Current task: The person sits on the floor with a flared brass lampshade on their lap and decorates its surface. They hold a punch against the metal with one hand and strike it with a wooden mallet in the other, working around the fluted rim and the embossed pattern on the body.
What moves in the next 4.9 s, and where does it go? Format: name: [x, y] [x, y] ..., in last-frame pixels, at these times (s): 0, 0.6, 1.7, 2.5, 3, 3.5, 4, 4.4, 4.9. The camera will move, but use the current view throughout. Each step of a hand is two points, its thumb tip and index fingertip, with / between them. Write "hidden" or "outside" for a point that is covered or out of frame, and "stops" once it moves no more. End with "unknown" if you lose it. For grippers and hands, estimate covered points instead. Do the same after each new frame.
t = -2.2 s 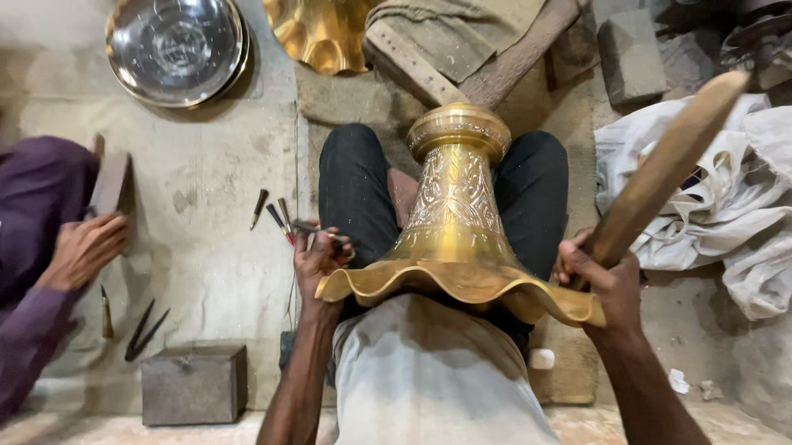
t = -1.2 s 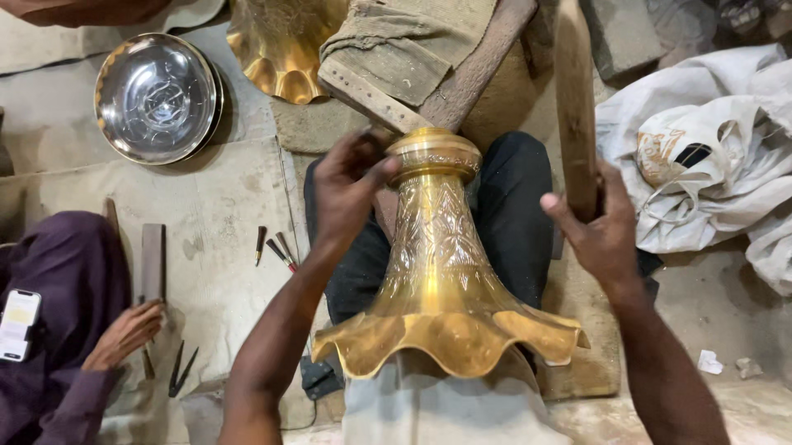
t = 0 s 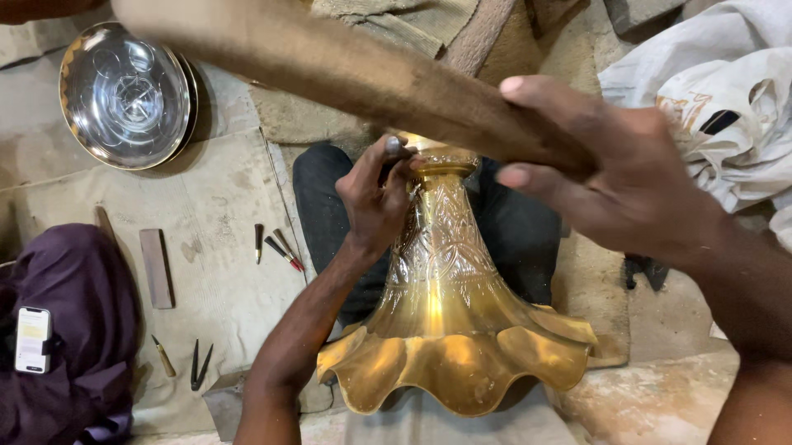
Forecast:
wooden mallet stick: [365, 77] [416, 140] [420, 133] [405, 125] [218, 273] [227, 284] [240, 267] [452, 81] [602, 73]
dark steel punch: [398, 148] hidden hidden hidden [752, 397] [763, 426] [596, 293] [498, 214] [403, 138]
left hand: [402, 157]/[401, 140] [403, 154]/[409, 140] [396, 154]/[409, 149] [548, 310]/[580, 294] [651, 330]/[651, 321] [645, 348]/[652, 340] [644, 358]/[661, 349] [458, 290]/[480, 284] [408, 155]/[408, 129]
right hand: [498, 183]/[492, 106] [503, 205]/[491, 136] [501, 219]/[514, 159] [461, 236]/[480, 149] [344, 295]/[307, 252] [358, 309]/[311, 246] [350, 299]/[315, 231] [459, 166]/[474, 109] [538, 125]/[573, 110]

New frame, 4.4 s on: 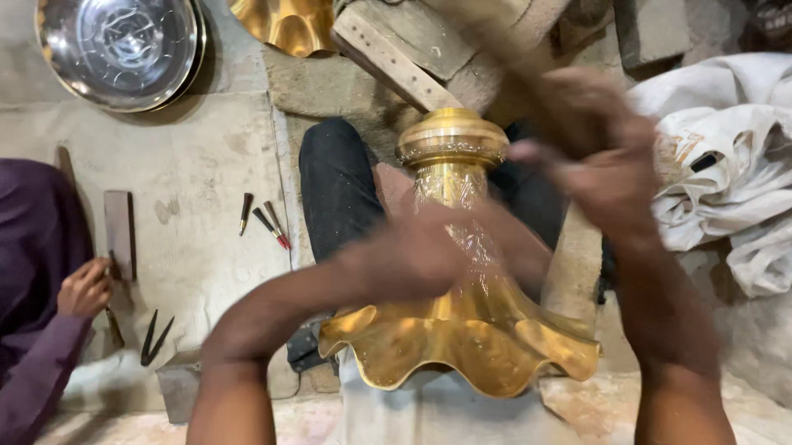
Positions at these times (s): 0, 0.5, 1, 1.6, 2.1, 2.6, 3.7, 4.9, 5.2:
wooden mallet stick: [520, 68] [651, 88] [476, 114] [579, 88] [472, 114] [508, 108] [508, 79] [479, 82] [485, 81]
dark steel punch: [528, 207] [441, 121] [445, 124] [450, 126] [445, 136] [450, 125] [446, 115] stops
left hand: [496, 271]/[524, 266] [441, 139]/[449, 113] [439, 144]/[449, 125] [442, 141]/[449, 127] [440, 135]/[449, 123] [442, 136]/[450, 120] [424, 126]/[453, 106] stops
right hand: [507, 153]/[535, 99] [581, 128]/[615, 119] [549, 118]/[563, 116] [560, 127]/[570, 124] [559, 124]/[566, 122] [573, 131]/[579, 134] [570, 106]/[574, 93] [568, 108]/[584, 97] [573, 114]/[580, 107]

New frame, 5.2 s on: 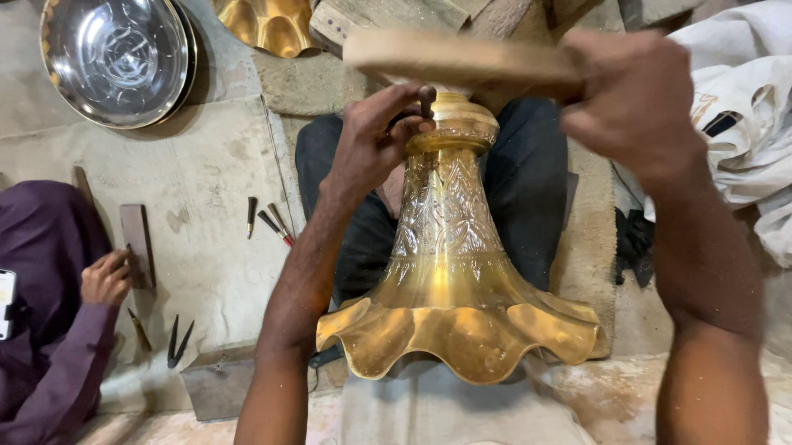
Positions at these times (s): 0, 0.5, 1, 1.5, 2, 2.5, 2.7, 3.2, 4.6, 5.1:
wooden mallet stick: [468, 62] [470, 65] [463, 100] [415, 100] [355, 71] [380, 84] [404, 108] [411, 113] [404, 134] [436, 138]
dark steel punch: [427, 101] [425, 102] [407, 115] [389, 129] [390, 126] [392, 126] hidden hidden hidden hidden
left hand: [412, 110]/[431, 89] [403, 111]/[429, 90] [418, 126]/[427, 116] [413, 136]/[400, 117] [410, 133]/[398, 120] [409, 132]/[397, 118] [410, 131]/[399, 118] [400, 132]/[395, 114] [388, 139]/[394, 124] [395, 135]/[400, 116]
right hand: [562, 86]/[569, 79] [565, 81]/[576, 76] [566, 117]/[579, 98] [503, 162]/[501, 82] [461, 142]/[438, 62] [482, 145]/[461, 79] [488, 160]/[465, 91] [493, 175]/[475, 101] [495, 203]/[498, 144] [508, 211]/[511, 152]

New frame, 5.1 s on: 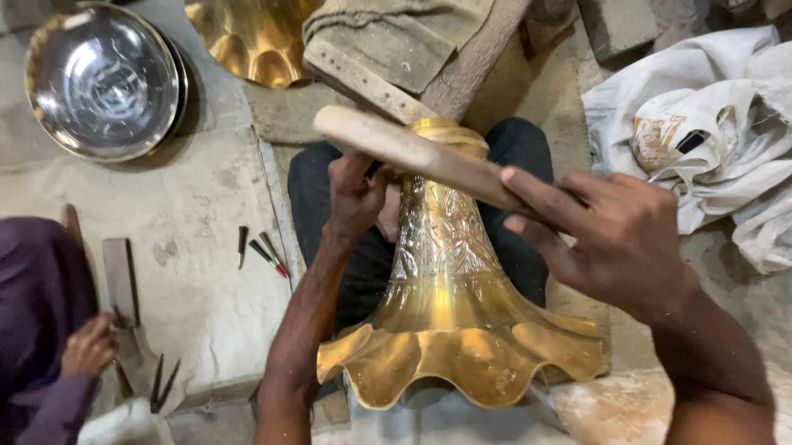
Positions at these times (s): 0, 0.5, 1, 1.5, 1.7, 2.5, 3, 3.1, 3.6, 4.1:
engraved flared brass lampshade: [448, 284] [448, 284] [450, 269] [456, 259] [440, 256] [446, 291] stops
wooden mallet stick: [433, 161] [513, 137] [587, 185] [628, 190] [590, 196] [630, 118] [506, 155] [532, 156] [528, 141] [503, 144]
dark steel punch: hidden [267, 153] [315, 285] [293, 285] [255, 275] [472, 137] [471, 149] [471, 152] [473, 149] [458, 152]
left hand: [389, 159]/[394, 141] [308, 166]/[288, 150] [322, 287]/[307, 269] [310, 286]/[285, 263] [284, 286]/[257, 261] [458, 150]/[478, 131] [442, 164]/[471, 141] [439, 161]/[466, 144] [449, 166]/[468, 147] [454, 161]/[475, 140]
right hand: [507, 229]/[507, 172] [545, 236]/[571, 206] [563, 257]/[569, 252] [566, 262]/[568, 250] [537, 279]/[540, 267] [566, 195]/[591, 195] [549, 182]/[561, 175] [546, 183]/[556, 174] [539, 177]/[550, 173] [539, 167]/[555, 156]

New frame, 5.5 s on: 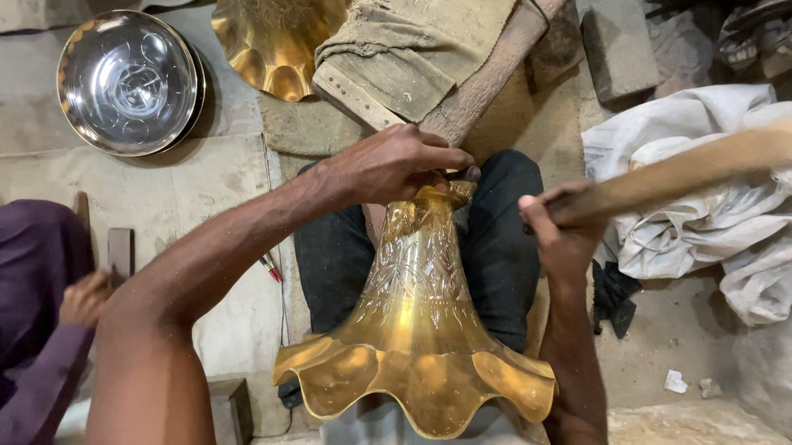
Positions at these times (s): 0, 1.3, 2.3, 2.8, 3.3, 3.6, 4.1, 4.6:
wooden mallet stick: [668, 176] [599, 189] [546, 148] [430, 163] [430, 157] [428, 162] [427, 163] [431, 170]
dark steel punch: [465, 174] [466, 173] [401, 127] hidden hidden hidden hidden hidden
left hand: [443, 188]/[470, 169] [450, 181]/[465, 172] [418, 149]/[423, 134] [410, 172]/[404, 164] [412, 174]/[407, 165] [411, 172]/[407, 162] [409, 172]/[406, 162] [402, 173]/[406, 166]
right hand: [532, 198]/[544, 201] [529, 200]/[541, 196] [531, 219]/[557, 198] [496, 219]/[503, 152] [492, 210]/[486, 146] [480, 214]/[480, 147] [485, 215]/[489, 148] [494, 228]/[505, 173]

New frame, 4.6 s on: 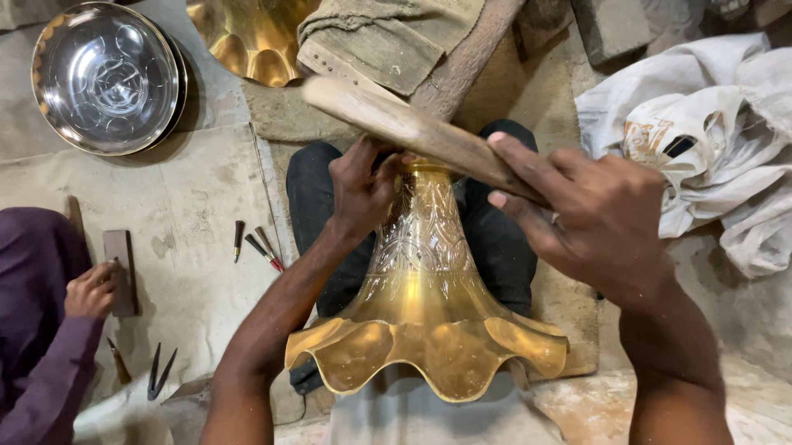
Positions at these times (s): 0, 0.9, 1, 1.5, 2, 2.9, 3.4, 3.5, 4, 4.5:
wooden mallet stick: [427, 141] [398, 132] [421, 154] [427, 152] [429, 148] [475, 122] [544, 91] [507, 106] [446, 134] [444, 129]
dark steel punch: hidden hidden hidden hidden hidden [373, 108] [415, 138] [415, 141] hidden hidden
left hand: [397, 149]/[401, 141] [385, 155]/[397, 139] [382, 158]/[396, 145] [388, 154]/[402, 143] [399, 150]/[406, 146] [390, 128]/[397, 115] [411, 155]/[424, 134] [411, 160]/[421, 139] [410, 159]/[414, 141] [406, 152]/[412, 137]
right hand: [494, 195]/[502, 138] [494, 214]/[501, 155] [492, 215]/[497, 154] [495, 211]/[500, 150] [495, 208]/[503, 148] [522, 211]/[542, 165] [527, 144]/[547, 133] [527, 144]/[539, 133] [527, 142]/[527, 128] [524, 129]/[519, 121]

